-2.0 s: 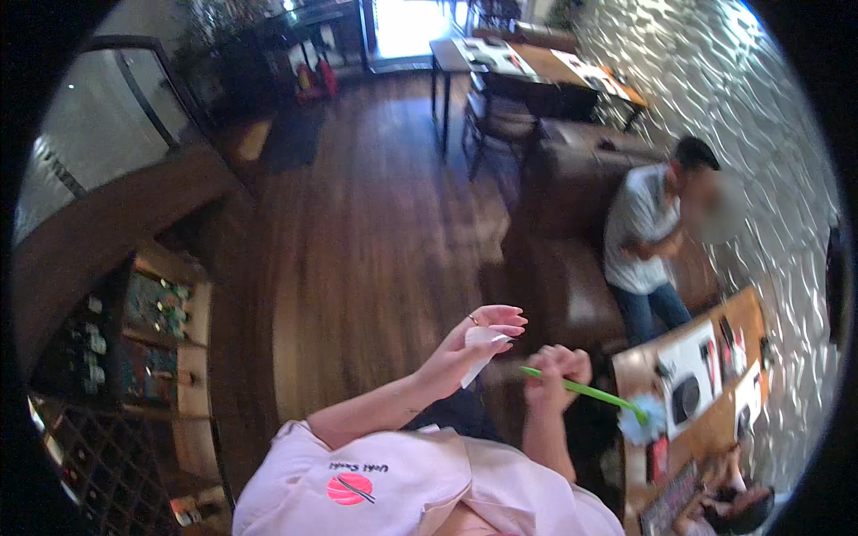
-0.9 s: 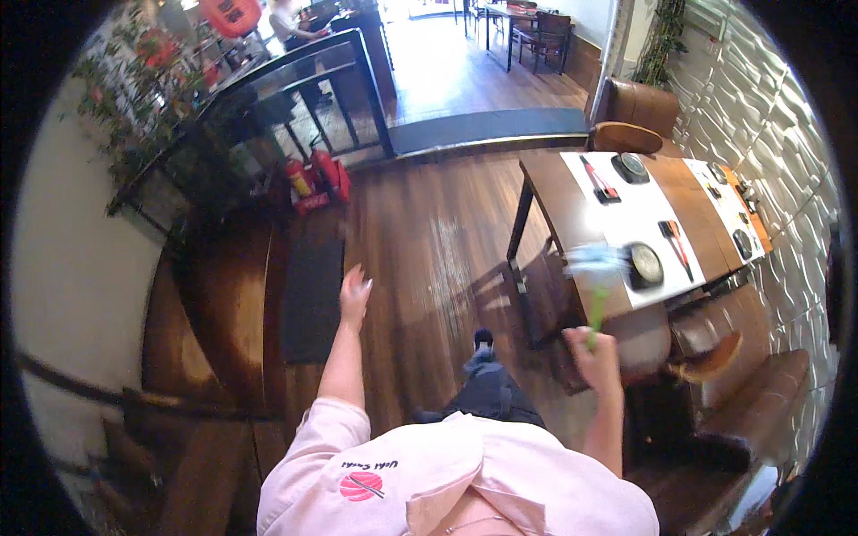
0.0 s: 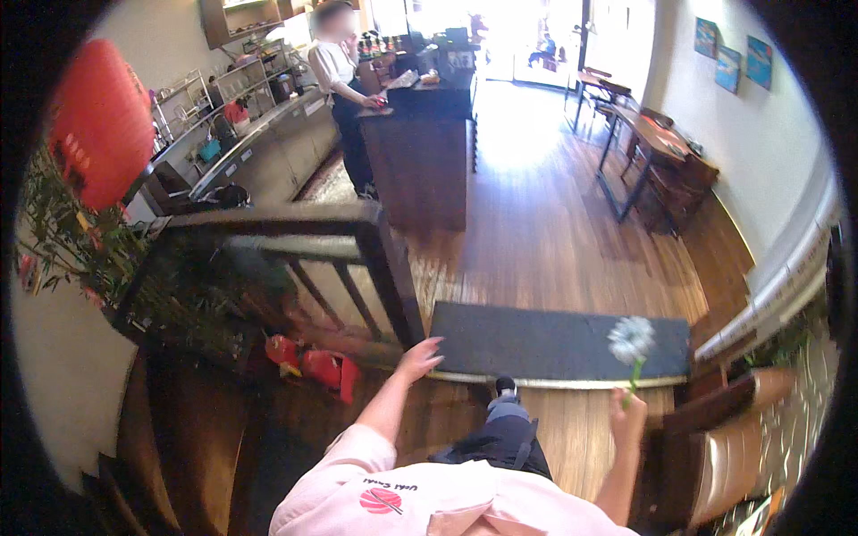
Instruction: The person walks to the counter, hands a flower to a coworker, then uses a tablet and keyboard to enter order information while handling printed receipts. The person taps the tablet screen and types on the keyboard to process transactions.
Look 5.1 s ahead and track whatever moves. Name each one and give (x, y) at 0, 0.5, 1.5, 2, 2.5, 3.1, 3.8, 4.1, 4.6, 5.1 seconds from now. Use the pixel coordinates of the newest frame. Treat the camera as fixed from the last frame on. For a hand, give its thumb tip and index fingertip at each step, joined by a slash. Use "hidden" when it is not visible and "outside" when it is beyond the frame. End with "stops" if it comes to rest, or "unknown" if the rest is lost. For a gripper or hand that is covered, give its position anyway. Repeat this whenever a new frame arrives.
green pen with white flower top: (635, 367) (431, 145) (296, 95) (360, 97) (366, 88) (360, 90) (358, 91) (357, 90) (328, 97) (334, 96)
white paper order slip: hidden (417, 206) (313, 139) (291, 126) (310, 124) (312, 122) (311, 122) (307, 120) (298, 119) (294, 119)
left hand: (442, 359)/(441, 339) (432, 204)/(421, 194) (291, 151)/(278, 156) (295, 121)/(291, 121) (316, 117)/(315, 119) (317, 116)/(318, 117) (317, 116)/(318, 117) (312, 113)/(314, 114) (303, 112)/(305, 113) (299, 113)/(301, 114)
right hand: (614, 390)/(614, 400) (437, 151)/(440, 156) (302, 103)/(305, 111) (337, 91)/(337, 101) (355, 78)/(355, 86) (354, 79)/(352, 86) (351, 79)/(350, 87) (339, 83)/(339, 89) (322, 95)/(327, 101) (324, 95)/(329, 100)

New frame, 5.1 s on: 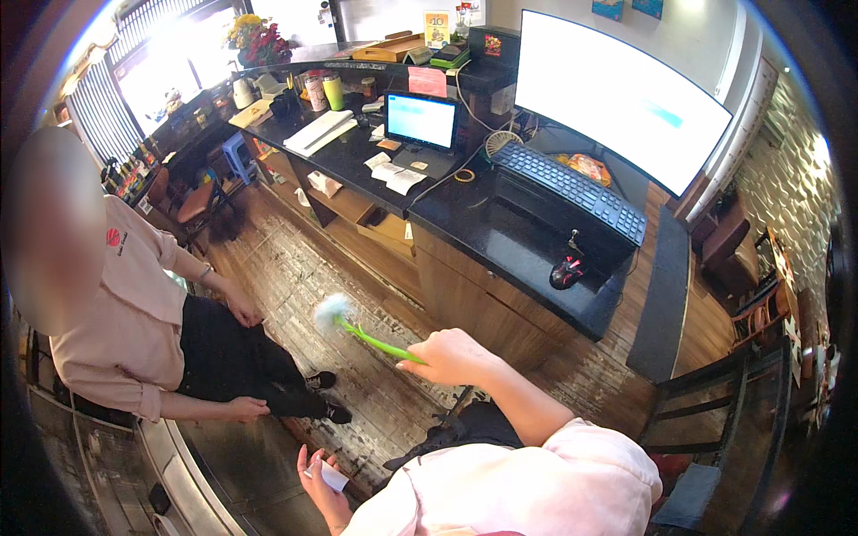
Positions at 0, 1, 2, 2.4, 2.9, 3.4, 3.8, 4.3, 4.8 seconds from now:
green pen with white flower top: (371, 340) (357, 221) (370, 134) stops
white paper order slip: (331, 477) (323, 360) (297, 249) (342, 203) (378, 175) (351, 151) (346, 143) (363, 132) (356, 141)
black touchscreen POS tablet: (421, 121) (421, 121) (421, 121) (421, 121) (421, 121) (421, 121) (424, 127) (437, 135) (425, 114)
left hand: (316, 457)/(301, 446) (311, 340)/(298, 335) (300, 233)/(300, 226) (351, 190)/(356, 184) (384, 158)/(391, 153) (350, 133)/(357, 134) (347, 126)/(355, 127) (365, 117)/(376, 118) (357, 126)/(367, 128)
right hand: (402, 371)/(422, 367) (375, 232)/(384, 235) (350, 171)/(362, 162) (516, 189)/(550, 182) (463, 176)/(472, 162) (480, 123)/(484, 120) (481, 123)/(479, 128) (494, 112)/(505, 129) (402, 118)/(410, 112)

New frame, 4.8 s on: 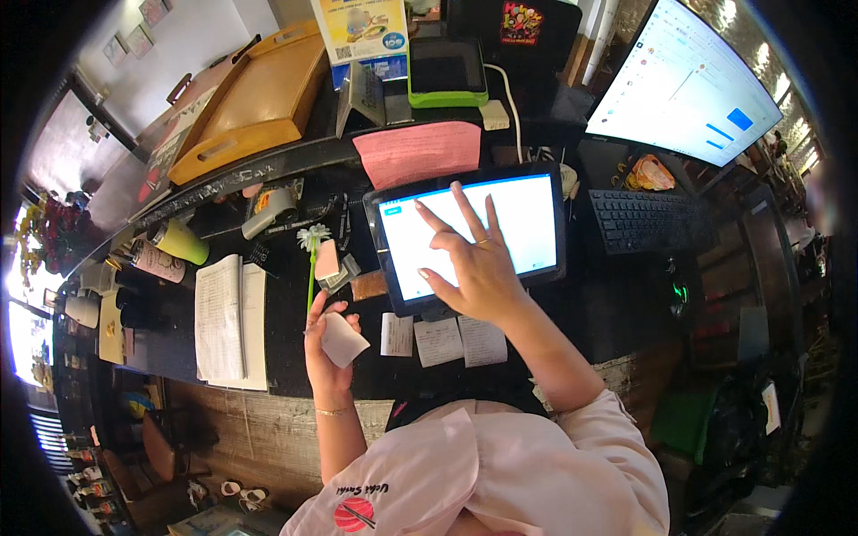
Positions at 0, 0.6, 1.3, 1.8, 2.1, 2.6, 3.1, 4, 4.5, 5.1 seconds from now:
white paper order slip: (342, 340) (414, 363) (551, 374) (569, 408) (581, 407) (588, 399) (589, 391) (594, 389) (600, 389) (601, 392)
black computer mouse with LED lights: (680, 296) (680, 296) (692, 293) (677, 296) (677, 292) (682, 279) (687, 277) (669, 295) (673, 296) (667, 291)
left hand: (321, 319)/(323, 294) (409, 342)/(424, 313) (555, 355)/(552, 327) (570, 393)/(559, 365) (585, 390)/(572, 362) (594, 380)/(583, 354) (593, 373)/(583, 347) (601, 368)/(592, 342) (607, 370)/(599, 344) (608, 374)/(599, 348)
right hand: (427, 267)/(442, 249) (587, 325)/(598, 327) (687, 282)/(696, 275) (658, 255)/(661, 242) (661, 264)/(664, 252) (674, 265)/(677, 252) (679, 264)/(681, 257) (658, 289)/(670, 276) stops

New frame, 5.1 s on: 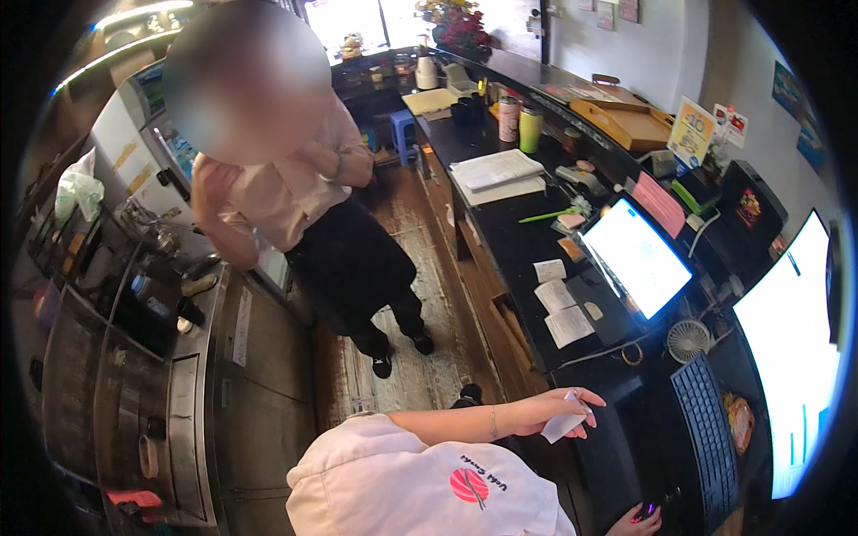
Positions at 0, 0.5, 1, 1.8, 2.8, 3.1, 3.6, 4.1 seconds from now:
white paper order slip: (563, 423) (565, 396) (535, 264) (542, 238) (538, 271) (529, 274) (536, 267) (542, 227)
left hand: (587, 407)/(601, 403) (586, 385)/(600, 384) (546, 245)/(563, 251) (551, 218)/(567, 228) (554, 247)/(570, 258) (544, 248)/(559, 256) (543, 239)/(558, 250) (542, 195)/(572, 206)
right hand: (647, 503)/(660, 507) (641, 498)/(661, 502) (575, 304)/(583, 292) (572, 277)/(596, 257) (526, 189)/(488, 178) (501, 222)/(470, 219) (564, 282)/(524, 290) (596, 304)/(590, 298)

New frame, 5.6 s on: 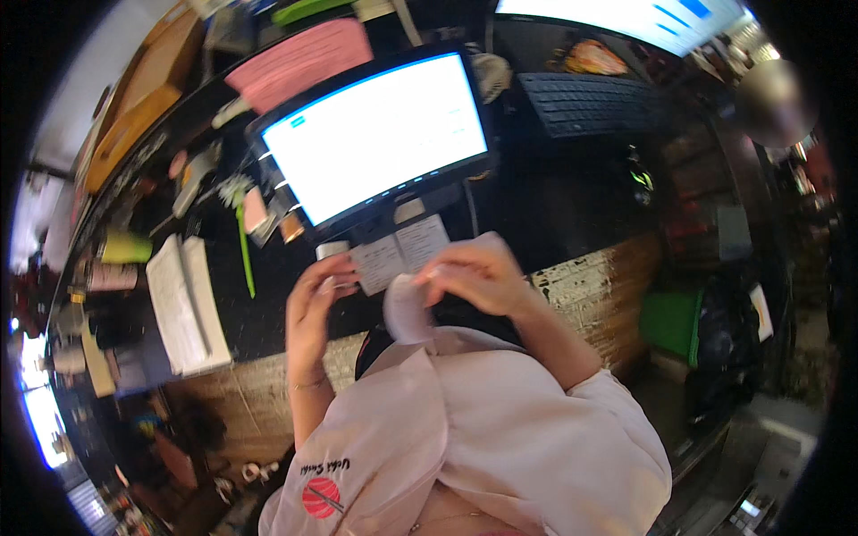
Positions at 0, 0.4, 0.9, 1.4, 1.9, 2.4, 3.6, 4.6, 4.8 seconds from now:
white paper order slip: (408, 310) (457, 294) (475, 292) (320, 259) (249, 273) (281, 248) (286, 254) (244, 212) (247, 160)
left hand: (331, 282)/(340, 256) (412, 288)/(409, 240) (382, 288)/(385, 263) (312, 269)/(330, 263) (245, 281)/(224, 273) (272, 256)/(240, 246) (274, 268)/(239, 246) (244, 244)/(219, 212) (281, 184)/(245, 164)
right hand: (430, 276)/(414, 278) (424, 247)/(412, 243) (482, 283)/(485, 267) (381, 275)/(363, 241) (423, 153)/(447, 144) (427, 179)/(446, 173) (397, 158)/(418, 144) (486, 110)/(504, 84) (477, 115)/(498, 78)

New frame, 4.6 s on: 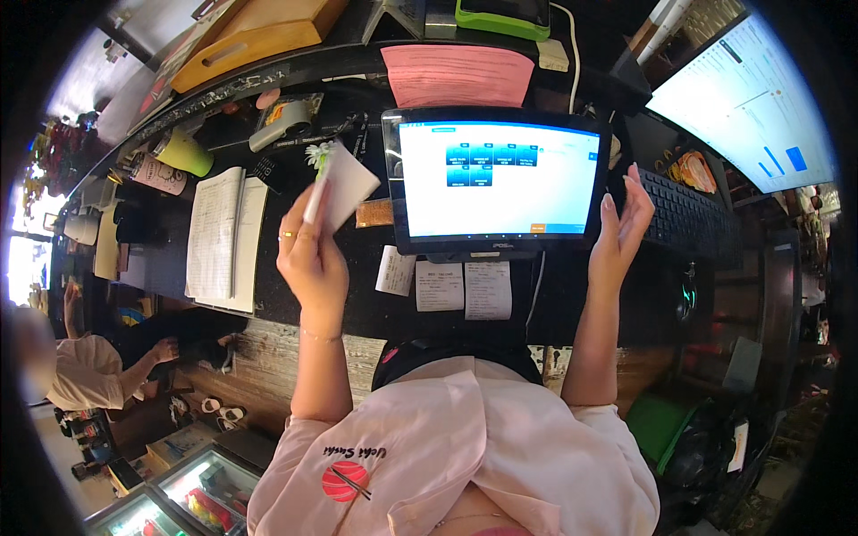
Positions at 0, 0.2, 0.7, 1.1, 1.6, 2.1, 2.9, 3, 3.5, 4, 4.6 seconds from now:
white paper order slip: (341, 189) (363, 139) (373, 125) (375, 165) (373, 163) hidden hidden hidden (358, 172) (300, 198) (368, 210)
left hand: (327, 219)/(316, 178) (389, 178)/(358, 142) (383, 153)/(379, 131) (430, 224)/(399, 156) (433, 225)/(401, 160) (421, 233)/(396, 164) (416, 234)/(397, 163) (416, 234)/(397, 162) (393, 217)/(374, 158) (313, 218)/(268, 183) (374, 237)/(337, 175)
right hand: (599, 195)/(622, 179) (588, 195)/(618, 167) (588, 196)/(616, 169) (585, 196)/(607, 162) (569, 209)/(604, 162) (566, 202)/(603, 163) (556, 202)/(611, 164) (555, 202)/(610, 165) (553, 198)/(616, 164) (560, 196)/(605, 167) (466, 207)/(491, 203)

